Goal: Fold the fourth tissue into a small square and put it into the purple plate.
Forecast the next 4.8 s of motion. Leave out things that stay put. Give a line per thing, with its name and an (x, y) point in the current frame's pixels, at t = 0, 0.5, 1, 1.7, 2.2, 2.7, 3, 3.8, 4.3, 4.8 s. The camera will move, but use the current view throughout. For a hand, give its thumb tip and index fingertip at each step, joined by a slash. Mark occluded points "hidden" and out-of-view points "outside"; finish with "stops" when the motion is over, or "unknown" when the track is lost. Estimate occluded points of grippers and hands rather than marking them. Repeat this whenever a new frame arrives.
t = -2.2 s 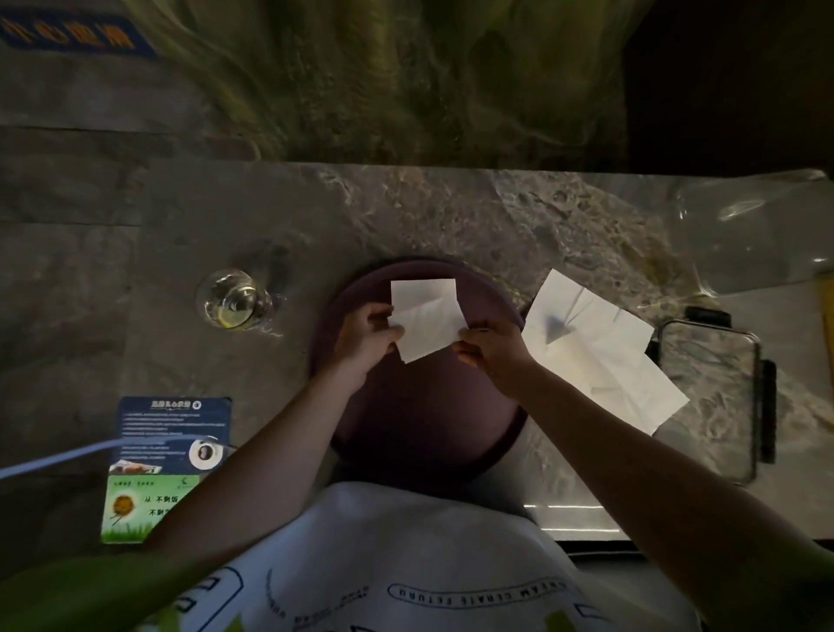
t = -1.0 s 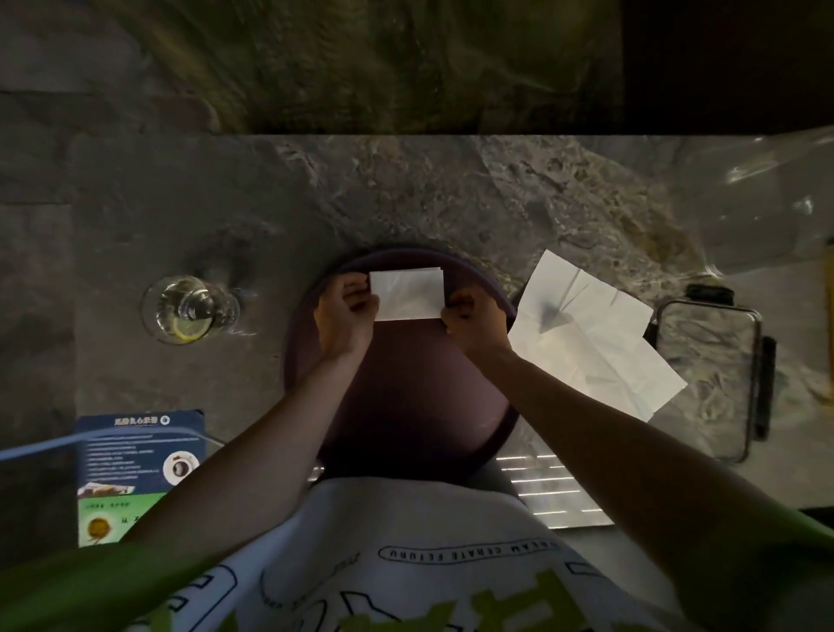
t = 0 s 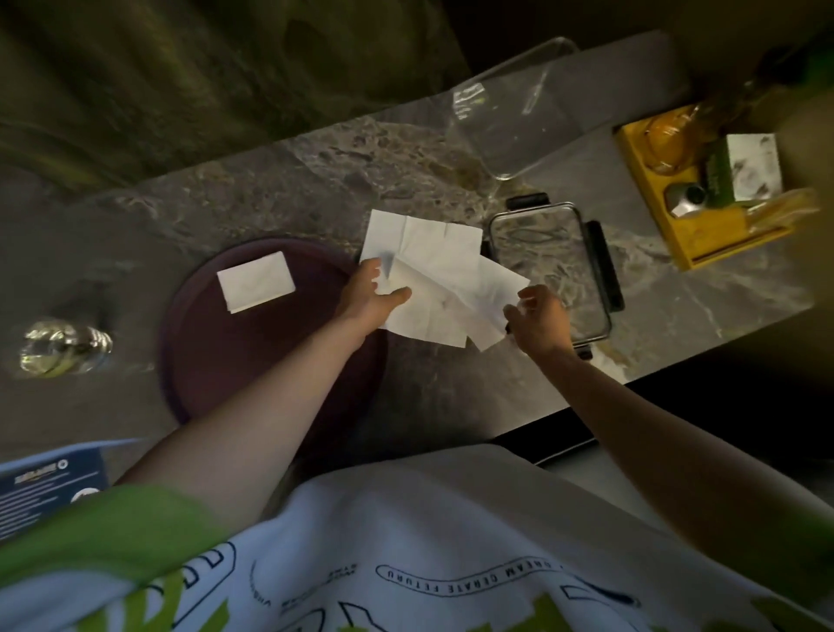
white paper tissue: (459, 293) (456, 286) (460, 287) (398, 313) (327, 329) (293, 357) (282, 364) (295, 367) (278, 367) (281, 367)
left hand: (409, 290)/(380, 262) (418, 287)/(395, 267) (408, 281)/(398, 278) (309, 333)/(310, 328) (216, 401)/(214, 366) (184, 407)/(174, 400) (174, 408)/(167, 396) (161, 399)/(160, 368) (166, 416)/(156, 377) (161, 423)/(147, 371)
right hand: (506, 307)/(519, 296) (498, 322)/(505, 326) (510, 314)/(506, 310) (395, 329)/(380, 312) (320, 348)/(304, 320) (312, 378)/(296, 344) (308, 359)/(308, 359) (301, 362)/(296, 317) (309, 352)/(289, 313) (322, 340)/(287, 342)

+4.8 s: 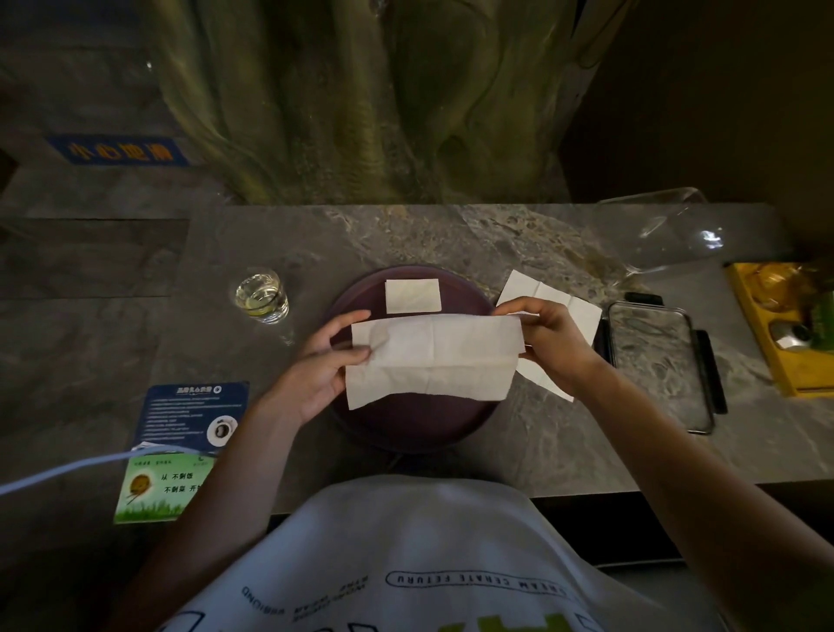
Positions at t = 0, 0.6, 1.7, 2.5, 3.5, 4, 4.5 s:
left hand: (371, 356)/(374, 316) (374, 354)/(380, 326) (373, 362)/(374, 344) (363, 335)/(367, 323) (424, 346)/(430, 323) (433, 348)/(428, 314) (409, 345)/(407, 334)
right hand: (506, 333)/(491, 322) (500, 316)/(495, 305) (486, 373)/(474, 339) (487, 336)/(483, 326) (447, 327)/(436, 318) (440, 340)/(427, 319) (446, 349)/(440, 340)

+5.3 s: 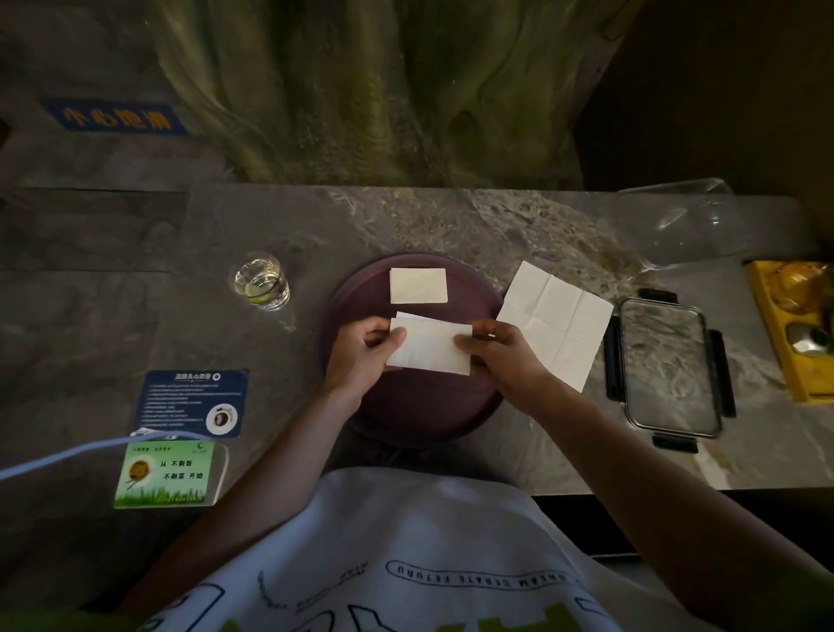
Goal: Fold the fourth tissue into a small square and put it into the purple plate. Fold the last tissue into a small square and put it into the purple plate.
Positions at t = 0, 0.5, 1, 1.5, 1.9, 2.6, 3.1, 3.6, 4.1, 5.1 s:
white paper tissue: (430, 344) (428, 312) (420, 284) (419, 280) (418, 281) (422, 276) stops
white paper tissue: (553, 322) (553, 322) (553, 322) (553, 322) (553, 322) (553, 322) (553, 322) (546, 327) (547, 333) (509, 322)
left hand: (401, 327)/(401, 330) (402, 325)/(402, 309) (400, 292)/(393, 285) (397, 289)/(390, 284) (395, 291)/(387, 286) (400, 280)/(390, 272) (480, 286)/(465, 277) (517, 326)/(487, 312) (517, 328)/(500, 327) (505, 292)/(511, 299)
right hand: (454, 339)/(455, 333) (459, 321)/(459, 313) (452, 294)/(449, 290) (447, 292)/(448, 286) (444, 291)/(446, 285) (464, 285)/(468, 281) (551, 309)/(560, 304) (569, 322)/(579, 296) (561, 326)/(565, 298) (549, 301)/(548, 287)

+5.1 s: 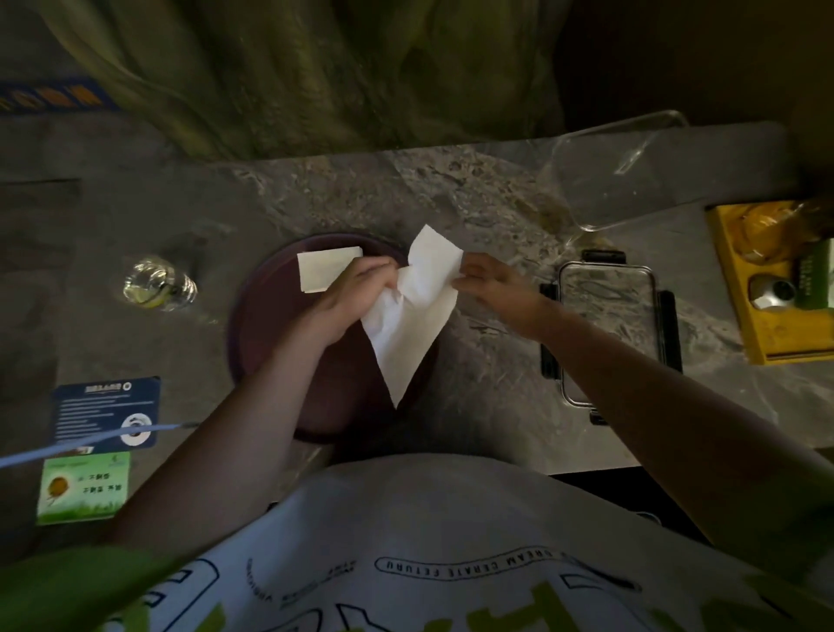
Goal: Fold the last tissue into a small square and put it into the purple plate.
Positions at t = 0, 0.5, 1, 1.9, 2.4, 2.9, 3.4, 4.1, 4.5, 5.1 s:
white paper tissue: (414, 309) (341, 341) (302, 315) (295, 318) (283, 320) (282, 322) (317, 334) (300, 327) (304, 316) (301, 318)
left hand: (391, 282)/(397, 289) (284, 302)/(285, 304) (241, 349)/(221, 272) (204, 306)/(197, 280) (199, 302)/(183, 295) (177, 294)/(170, 282) (226, 342)/(228, 294) (223, 335)/(223, 301) (226, 337)/(215, 304) (203, 320)/(199, 321)
right hand: (452, 284)/(451, 267) (395, 290)/(386, 289) (337, 273)/(332, 287) (343, 286)/(351, 223) (354, 282)/(357, 276) (347, 272)/(349, 280) (353, 265)/(355, 263) (365, 337)/(351, 287) (369, 317)/(353, 287) (386, 275)/(364, 268)

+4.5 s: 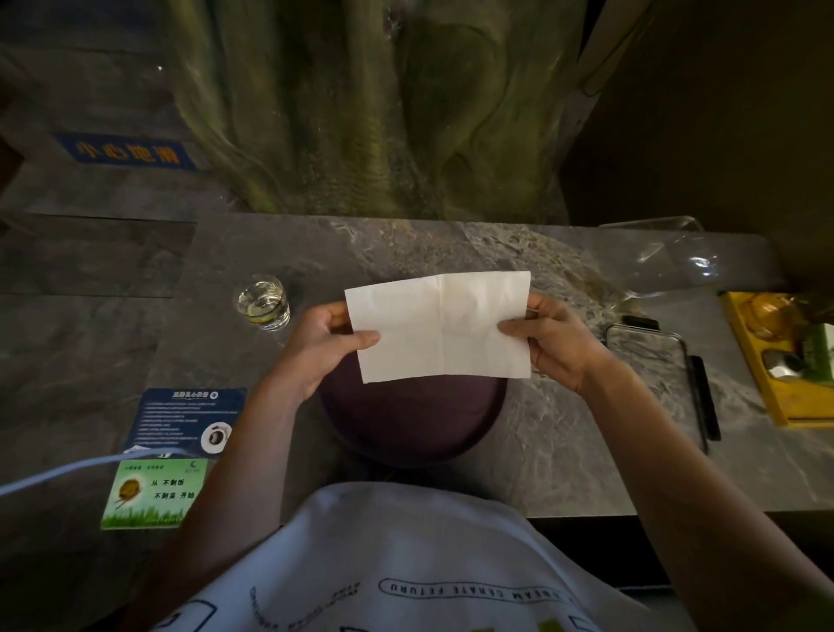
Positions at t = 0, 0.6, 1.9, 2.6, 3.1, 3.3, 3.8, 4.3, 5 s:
white paper tissue: (442, 327) (448, 325) (442, 322) (428, 315) (429, 304) (425, 308) (431, 327) (425, 339) (418, 312)
left hand: (377, 337)/(377, 309) (369, 319)/(384, 314) (410, 340)/(422, 316) (417, 311)/(426, 292) (421, 299)/(421, 278) (409, 301)/(416, 282) (410, 320)/(410, 300) (399, 331)/(394, 316) (395, 307)/(390, 294)
right hand: (499, 331)/(487, 307) (519, 299)/(512, 289) (478, 308)/(469, 298) (460, 314)/(441, 297) (445, 347)/(421, 313) (456, 315)/(450, 283) (463, 310)/(457, 307) (456, 333)/(456, 329) (443, 312)/(442, 307)

